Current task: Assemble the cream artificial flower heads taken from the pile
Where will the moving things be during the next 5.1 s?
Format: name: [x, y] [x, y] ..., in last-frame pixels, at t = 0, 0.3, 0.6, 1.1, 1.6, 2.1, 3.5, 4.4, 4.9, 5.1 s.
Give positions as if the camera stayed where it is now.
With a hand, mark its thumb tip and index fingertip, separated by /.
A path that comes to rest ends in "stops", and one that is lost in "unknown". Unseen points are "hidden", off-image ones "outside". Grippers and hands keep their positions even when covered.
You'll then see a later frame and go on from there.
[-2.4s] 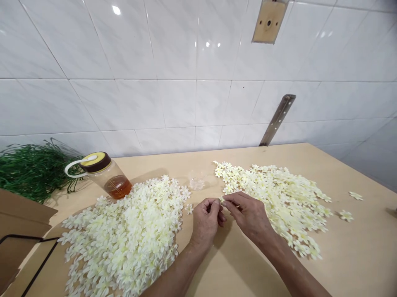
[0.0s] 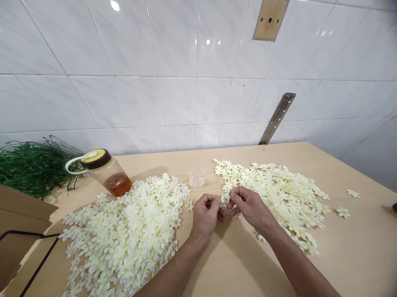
cream artificial flower head: [225, 200] [227, 206] [228, 208] [225, 204] [225, 208] hidden [220, 200] stops
right hand: [231, 193]/[230, 200] [231, 197]/[230, 199] [229, 198]/[228, 201] [227, 199]/[228, 206] [232, 190]/[234, 201] [195, 195]/[190, 188] [226, 201]/[222, 206] [226, 203]/[223, 209] [228, 201]/[225, 207] [227, 200]/[224, 206]

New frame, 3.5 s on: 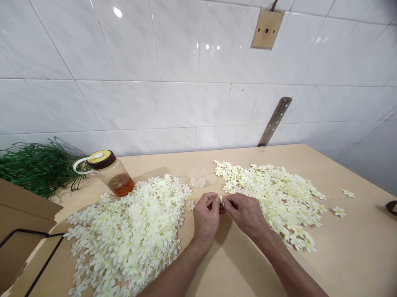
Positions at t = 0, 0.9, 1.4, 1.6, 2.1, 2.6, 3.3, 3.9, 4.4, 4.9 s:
cream artificial flower head: [221, 200] [222, 203] [223, 199] [223, 201] [224, 201] stops
left hand: [220, 198]/[219, 198] [220, 198]/[220, 199] [221, 198]/[221, 200] [223, 198]/[222, 199] [222, 198]/[221, 197] [222, 201]/[224, 203] [222, 201]/[224, 202] [223, 202]/[225, 203] [225, 203]/[227, 205] [222, 202]/[224, 202]
right hand: [226, 200]/[223, 205] [226, 203]/[224, 209] [228, 201]/[226, 207] [228, 200]/[225, 205] [229, 199]/[226, 204] [230, 199]/[227, 202] [226, 198]/[223, 199] [227, 200]/[226, 196] [228, 195]/[229, 196] [228, 197]/[231, 194]

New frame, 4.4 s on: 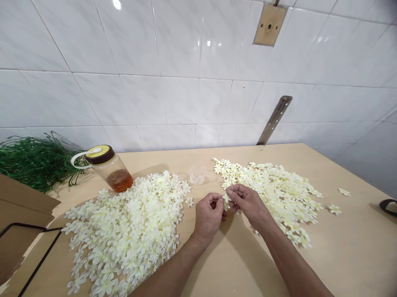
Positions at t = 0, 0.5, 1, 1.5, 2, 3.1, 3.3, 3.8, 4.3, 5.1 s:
cream artificial flower head: [226, 201] [224, 200] [225, 203] [224, 201] [224, 202] [229, 205] [229, 205] [226, 202] [223, 199] [219, 195]
left hand: [224, 199]/[225, 201] [221, 199]/[223, 199] [222, 198]/[224, 200] [221, 199]/[222, 200] [220, 198]/[222, 199] [227, 198]/[227, 201] [227, 198]/[227, 201] [227, 206]/[228, 211] unknown
right hand: [227, 192]/[227, 193] [227, 194]/[230, 191] [227, 195]/[224, 198] [229, 194]/[227, 199] [235, 193]/[231, 194] [228, 193]/[228, 189] [229, 193]/[228, 190] [224, 188]/[225, 190] [200, 183]/[197, 180] [224, 197]/[220, 198]

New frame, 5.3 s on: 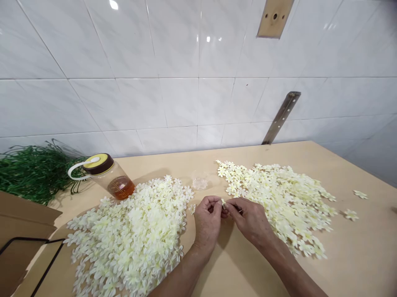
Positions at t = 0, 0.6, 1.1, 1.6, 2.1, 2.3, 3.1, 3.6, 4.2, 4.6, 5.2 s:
cream artificial flower head: [223, 203] [226, 205] [226, 205] [225, 207] [228, 208] [226, 206] [228, 208] [231, 205] [222, 212] hidden hidden
left hand: [222, 202]/[222, 203] [225, 205]/[225, 204] [226, 203]/[225, 204] [226, 205]/[224, 203] [226, 205]/[224, 203] [225, 205]/[223, 203] [226, 207]/[227, 205] [227, 206]/[226, 200] [223, 198]/[225, 206] [233, 211]/[234, 206] [227, 203]/[228, 208]
right hand: [229, 205]/[225, 208] [233, 205]/[231, 213] [232, 206]/[226, 206] [233, 207]/[226, 208] [233, 207]/[231, 211] [230, 207]/[228, 209] [236, 207]/[234, 211] [239, 200]/[237, 205] [236, 201]/[235, 207] [237, 204]/[234, 207] [235, 202]/[231, 199]

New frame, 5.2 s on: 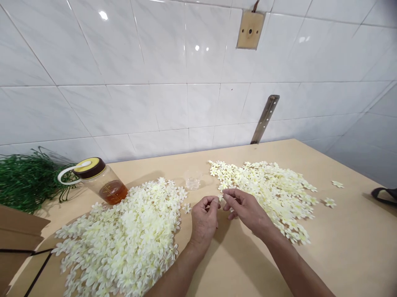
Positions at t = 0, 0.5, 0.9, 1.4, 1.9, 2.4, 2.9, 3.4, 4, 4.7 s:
cream artificial flower head: hidden hidden hidden hidden hidden hidden hidden [190, 185] [216, 195] [221, 201]
left hand: [219, 199]/[220, 204] [219, 199]/[218, 206] [217, 197]/[217, 205] [216, 196]/[216, 205] [215, 196]/[217, 205] [221, 199]/[223, 205] [217, 202]/[217, 211] [221, 210]/[223, 214] [213, 194]/[213, 202] [214, 196]/[214, 205]
right hand: [225, 197]/[222, 195] [222, 203]/[223, 207] [227, 198]/[229, 207] [226, 197]/[230, 210] [226, 198]/[233, 211] [225, 197]/[229, 209] [205, 184]/[203, 177] [192, 190]/[194, 187] [222, 183]/[220, 192] [221, 201]/[226, 207]

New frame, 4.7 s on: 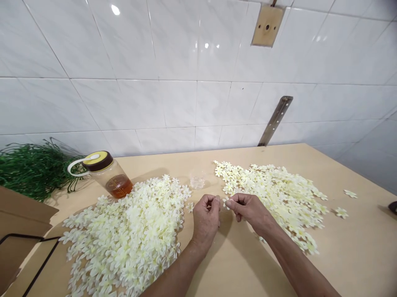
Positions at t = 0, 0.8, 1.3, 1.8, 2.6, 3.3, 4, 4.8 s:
cream artificial flower head: hidden hidden hidden hidden [216, 205] [203, 213] [194, 221] [194, 221]
cream artificial flower head: [226, 203] [228, 196] [203, 200] hidden hidden hidden hidden hidden
left hand: [220, 197]/[219, 206] [216, 195]/[219, 205] [222, 199]/[220, 219] [215, 195]/[219, 203] [208, 190]/[219, 192] [196, 213]/[204, 215] [191, 218]/[194, 225] [192, 217]/[195, 224]
right hand: [226, 203]/[231, 209] [232, 193]/[233, 209] [205, 198]/[208, 216] [194, 185]/[194, 185] [217, 207]/[215, 208] [206, 213]/[209, 222] [195, 220]/[196, 229] [194, 221]/[197, 232]

